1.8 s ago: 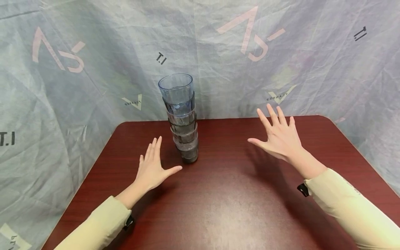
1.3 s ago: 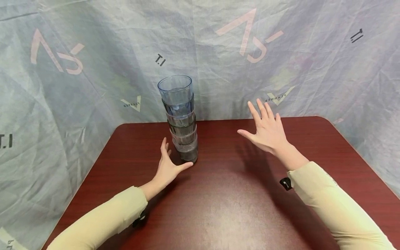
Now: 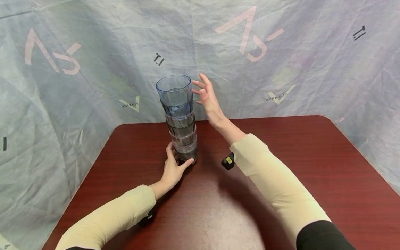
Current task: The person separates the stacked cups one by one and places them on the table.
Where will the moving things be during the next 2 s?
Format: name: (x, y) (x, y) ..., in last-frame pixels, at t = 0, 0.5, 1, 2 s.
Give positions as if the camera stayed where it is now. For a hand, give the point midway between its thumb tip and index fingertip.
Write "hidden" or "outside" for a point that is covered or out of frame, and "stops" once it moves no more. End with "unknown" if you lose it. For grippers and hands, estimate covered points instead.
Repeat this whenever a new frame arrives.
blue translucent cup: (176, 97) (176, 96) (175, 96) (181, 72)
right hand: (202, 81) (182, 85) (179, 86) (187, 61)

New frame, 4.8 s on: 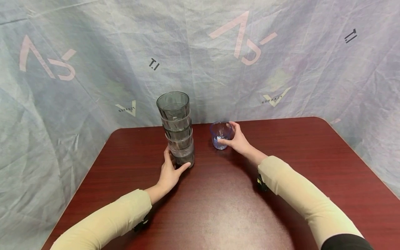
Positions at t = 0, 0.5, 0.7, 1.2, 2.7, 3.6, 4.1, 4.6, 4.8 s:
dark gray translucent cup: (175, 111) (175, 111) (175, 111) (175, 111) (175, 109) (192, 89) (221, 92) (240, 109) (245, 113)
right hand: (225, 131) (224, 112) (219, 103) (194, 98) (178, 101) (197, 82) (227, 85) (244, 103) (249, 108)

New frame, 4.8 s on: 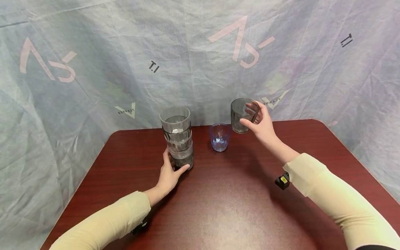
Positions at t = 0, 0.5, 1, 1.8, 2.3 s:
dark gray translucent cup: (244, 115) (248, 127) (246, 135) stops
right hand: (248, 110) (252, 122) (250, 130) (251, 126) (235, 105)

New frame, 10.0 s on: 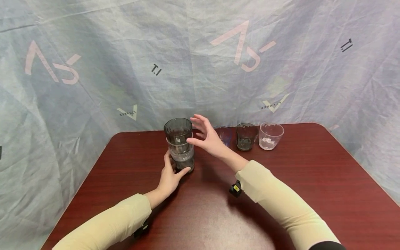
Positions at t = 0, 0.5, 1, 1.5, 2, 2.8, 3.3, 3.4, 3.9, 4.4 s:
dark gray translucent cup: (179, 135) (179, 134) (179, 134) (179, 132) (190, 116) (216, 128) (224, 146) (225, 150) (224, 161) (225, 162)
right hand: (192, 126) (183, 130) (182, 131) (183, 129) (195, 113) (219, 124) (226, 143) (227, 148) (227, 158) (228, 160)

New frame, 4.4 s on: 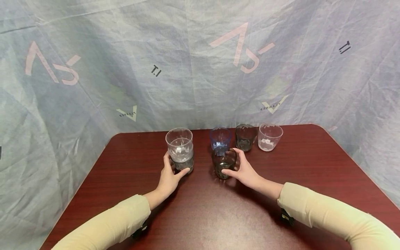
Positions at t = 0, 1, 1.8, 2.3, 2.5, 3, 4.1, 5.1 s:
clear cup: (180, 145) (180, 145) (180, 145) (180, 145) (179, 145) (180, 140) (236, 129) (253, 155)
right hand: (228, 160) (219, 138) (188, 139) (183, 141) (183, 141) (184, 138) (240, 129) (258, 154)

